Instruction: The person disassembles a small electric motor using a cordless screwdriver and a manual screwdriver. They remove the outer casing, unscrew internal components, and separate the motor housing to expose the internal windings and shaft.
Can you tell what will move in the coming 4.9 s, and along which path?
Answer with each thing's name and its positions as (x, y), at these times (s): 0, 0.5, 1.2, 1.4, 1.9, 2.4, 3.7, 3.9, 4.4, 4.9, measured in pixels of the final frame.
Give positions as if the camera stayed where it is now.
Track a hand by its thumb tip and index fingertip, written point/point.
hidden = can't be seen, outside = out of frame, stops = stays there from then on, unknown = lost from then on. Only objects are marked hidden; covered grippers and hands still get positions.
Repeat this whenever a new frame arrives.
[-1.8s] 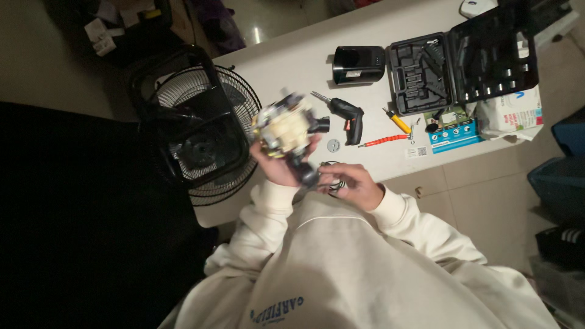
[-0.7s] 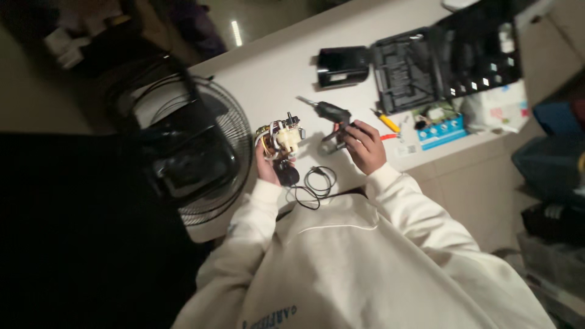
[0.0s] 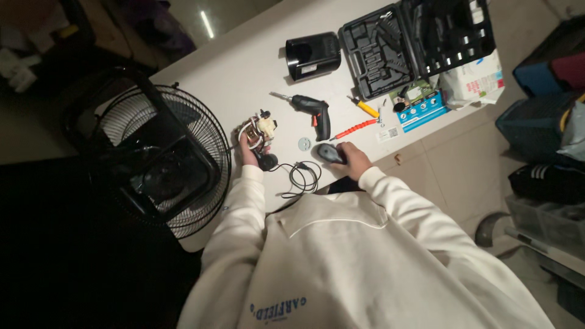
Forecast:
copper fan motor with gearbox and cord: (259, 132) (260, 138) (257, 137) (248, 139) (239, 145) (264, 130) (252, 126) (247, 127) (252, 126) (284, 109)
left hand: (241, 134)/(260, 135) (254, 137)/(257, 136) (253, 132)/(284, 120) (254, 134)/(280, 118) (248, 137)/(273, 121) (239, 139)/(265, 130) (236, 133)/(287, 116) (231, 139)/(286, 119) (245, 133)/(290, 117) (265, 113)/(312, 103)
right hand: (331, 166)/(339, 150) (339, 148)/(319, 153) (322, 159)/(329, 140) (314, 161)/(315, 151) (292, 200)/(287, 192) (297, 169)/(283, 174) (285, 203)/(286, 193) (278, 206)/(280, 197) (282, 200)/(282, 186) (315, 176)/(314, 166)

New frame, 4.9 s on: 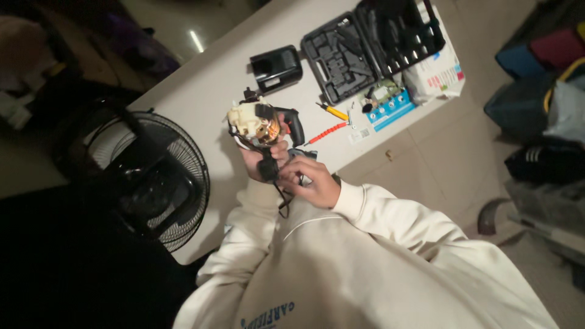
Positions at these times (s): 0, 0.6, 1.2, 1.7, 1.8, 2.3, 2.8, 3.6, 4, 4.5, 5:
copper fan motor with gearbox and cord: (254, 124) (259, 119) (294, 109) (306, 106) (307, 105) (295, 109) (269, 125) (224, 163) (218, 173) (222, 176) (224, 177)
left hand: (236, 130)/(280, 116) (243, 122)/(283, 110) (278, 109)/(321, 100) (293, 108)/(335, 99) (294, 108)/(337, 99) (295, 112)/(325, 92) (273, 122)/(305, 92) (200, 177)/(233, 127) (205, 187)/(242, 137) (214, 186)/(248, 136) (212, 186)/(243, 143)
right hand: (287, 185)/(285, 175) (365, 130)/(366, 123) (390, 116)/(396, 103) (382, 108)/(382, 94) (381, 103)/(381, 91) (379, 97)/(378, 94) (361, 102)/(367, 94) (298, 197)/(301, 192) (294, 211)/(299, 204) (298, 227)/(296, 220) (297, 219)/(295, 219)

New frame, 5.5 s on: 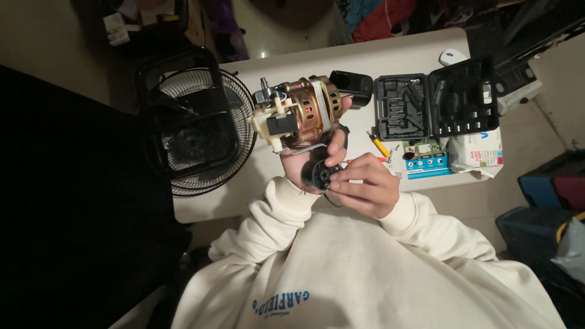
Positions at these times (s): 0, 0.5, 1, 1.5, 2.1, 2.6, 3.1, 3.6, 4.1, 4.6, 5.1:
copper fan motor with gearbox and cord: (297, 112) (300, 115) (303, 112) (273, 120) (249, 122) (264, 114) (303, 114) (300, 109) (302, 110) (300, 111) (292, 113)
perforated round metal disc: hidden hidden hidden (325, 144) (320, 155) (315, 164) (329, 175) (326, 174) (324, 175) (327, 175) (322, 174)
left hand: (284, 114)/(331, 90) (285, 119)/(346, 103) (302, 116)/(341, 103) (261, 119)/(308, 108) (245, 124)/(283, 113) (255, 114)/(289, 94) (295, 115)/(347, 109) (305, 123)/(333, 100) (294, 118)/(334, 102) (291, 117)/(332, 101) (286, 121)/(334, 106)
right hand: (333, 192)/(336, 183) (332, 191)/(343, 182) (328, 190)/(342, 184) (363, 140)/(362, 135) (326, 150)/(326, 146) (328, 154)/(322, 143) (338, 169)/(336, 162) (334, 170)/(329, 163) (332, 164)/(331, 159) (336, 171)/(326, 167) (330, 188)/(327, 179)

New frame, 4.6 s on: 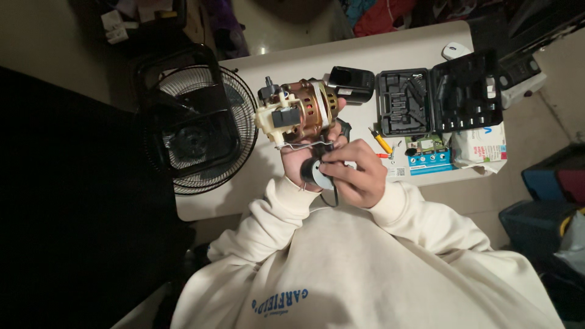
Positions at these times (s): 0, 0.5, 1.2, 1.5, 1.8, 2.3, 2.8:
perforated round metal disc: (324, 175) (320, 173) (329, 173) (325, 175) (322, 176) (324, 172) (348, 167)
left hand: (288, 117)/(328, 100) (283, 121)/(331, 105) (307, 130)/(337, 107) (310, 131)/(338, 106) (309, 131)/(347, 109) (291, 120)/(326, 96) (295, 119)/(345, 108)
right hand: (334, 170)/(323, 166) (328, 187)/(325, 178) (344, 185)/(342, 178) (337, 182)/(332, 178) (334, 188)/(327, 179) (330, 190)/(329, 175) (357, 181)/(357, 150)

